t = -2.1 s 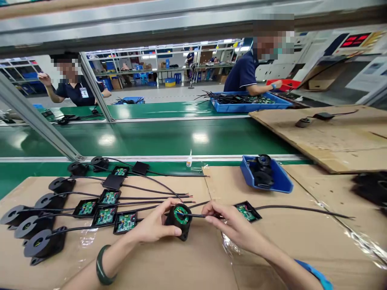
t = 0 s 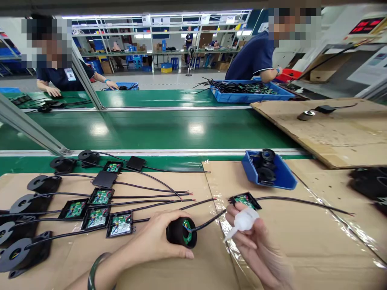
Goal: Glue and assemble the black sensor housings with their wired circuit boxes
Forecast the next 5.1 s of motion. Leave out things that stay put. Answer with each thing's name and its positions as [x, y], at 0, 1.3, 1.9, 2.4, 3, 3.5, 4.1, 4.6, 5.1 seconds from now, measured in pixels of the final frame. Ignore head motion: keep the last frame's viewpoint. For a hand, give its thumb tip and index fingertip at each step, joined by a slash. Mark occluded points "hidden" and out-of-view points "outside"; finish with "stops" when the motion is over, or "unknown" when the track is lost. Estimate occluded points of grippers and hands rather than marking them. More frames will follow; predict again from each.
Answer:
black sensor housing with wired circuit box: [182, 232] [183, 239] [183, 238] [184, 238] [184, 239] [184, 239] [185, 239] [186, 240] [186, 237]
small white glue bottle: [244, 221] [222, 244] [220, 242] [219, 239] [218, 239] [219, 242] [218, 250] [228, 249] [239, 248]
left hand: [196, 263]/[191, 222] [195, 271]/[193, 230] [194, 268]/[192, 229] [194, 269]/[192, 230] [194, 269]/[192, 229] [193, 267]/[192, 229] [195, 269]/[194, 229] [195, 268]/[194, 230] [196, 258]/[190, 224]
right hand: [254, 215]/[234, 207] [216, 249]/[211, 234] [214, 246]/[210, 233] [213, 241]/[209, 230] [212, 243]/[209, 232] [212, 244]/[209, 231] [215, 250]/[209, 239] unknown

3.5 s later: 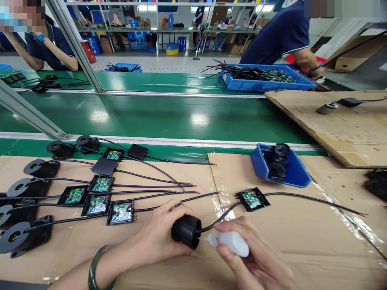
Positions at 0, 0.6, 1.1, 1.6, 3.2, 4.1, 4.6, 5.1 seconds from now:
black sensor housing with wired circuit box: [187, 231] [187, 231] [189, 233] [189, 229] [192, 234] [193, 226] [188, 219] [187, 215]
small white glue bottle: [230, 242] [229, 251] [242, 252] [255, 253] hidden [206, 144] [195, 144] [194, 144]
left hand: [196, 260]/[196, 222] [197, 262]/[198, 222] [197, 260]/[197, 223] [198, 250]/[194, 217] [202, 272]/[193, 228] [205, 250]/[198, 215] [191, 238]/[190, 208] [194, 228]/[187, 202]
right hand: [219, 241]/[217, 229] [222, 248]/[217, 237] unknown

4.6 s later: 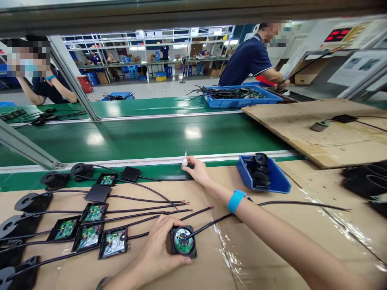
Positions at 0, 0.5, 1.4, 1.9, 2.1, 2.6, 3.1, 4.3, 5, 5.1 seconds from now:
black sensor housing with wired circuit box: [183, 242] [181, 238] [188, 240] [185, 237] [187, 235] [188, 235] [190, 233] [194, 247] [194, 250] [195, 250]
black round housing cap: hidden [261, 169] [217, 205] [180, 236] [184, 234] [187, 236] [188, 235] [195, 251] stops
left hand: [187, 264]/[183, 230] [189, 251]/[181, 222] [188, 245]/[193, 220] [189, 246]/[189, 225] [198, 255]/[189, 225] [200, 257]/[192, 232] [187, 244]/[192, 234] [196, 242]/[192, 217] [199, 238]/[197, 226] [198, 238]/[197, 225]
right hand: [181, 166]/[181, 160] [254, 170]/[257, 171] [192, 226]/[192, 221] [202, 232]/[198, 233] [202, 231]/[193, 230] [201, 230]/[194, 232] [203, 230]/[194, 230] [201, 250]/[189, 227] [196, 248]/[184, 228] [195, 250]/[183, 229]

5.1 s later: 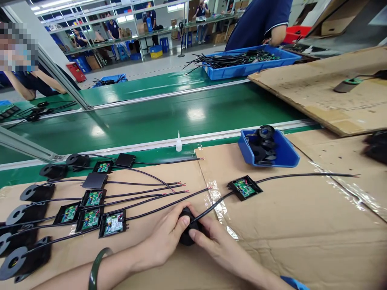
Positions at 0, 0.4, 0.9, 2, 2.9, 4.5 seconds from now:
black sensor housing with wired circuit box: [188, 227] [191, 229] [186, 228] [186, 228] [185, 235] [186, 229]
left hand: [190, 217]/[192, 204] [194, 216]/[200, 218] [188, 229]/[198, 214] [192, 222]/[198, 214] [191, 229]/[198, 225] [199, 240]/[200, 220]
right hand: [188, 227]/[179, 208] [187, 233]/[179, 223] unknown

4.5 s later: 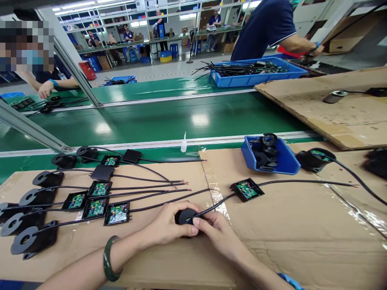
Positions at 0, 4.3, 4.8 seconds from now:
black sensor housing with wired circuit box: [314, 160] [314, 160] [313, 151]
right hand: [191, 217]/[183, 221] outside [310, 150]/[328, 147]

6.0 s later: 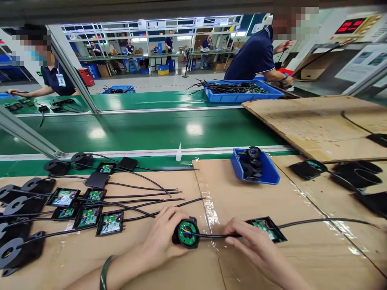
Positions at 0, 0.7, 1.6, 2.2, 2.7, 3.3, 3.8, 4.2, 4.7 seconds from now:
small white glue bottle: [178, 154] [178, 154] [227, 231] [210, 223] [229, 227] [250, 246] [242, 250] [229, 248] [224, 246]
black sensor housing with wired circuit box: [186, 234] [174, 238] [176, 231] [182, 250] [183, 241] [189, 231] [193, 228] stops
left hand: [193, 252]/[190, 223] [187, 227]/[182, 229] [186, 263]/[188, 223] [195, 265]/[193, 248] [196, 242]/[194, 239] [199, 231]/[197, 225] [202, 228]/[200, 223] stops
right hand: [227, 235]/[228, 239] [194, 184]/[189, 178] [231, 234]/[223, 224] [214, 221]/[207, 213] [236, 232]/[226, 216] [254, 248]/[243, 236] [234, 249]/[232, 239] [219, 246]/[221, 237] [215, 243]/[217, 237]

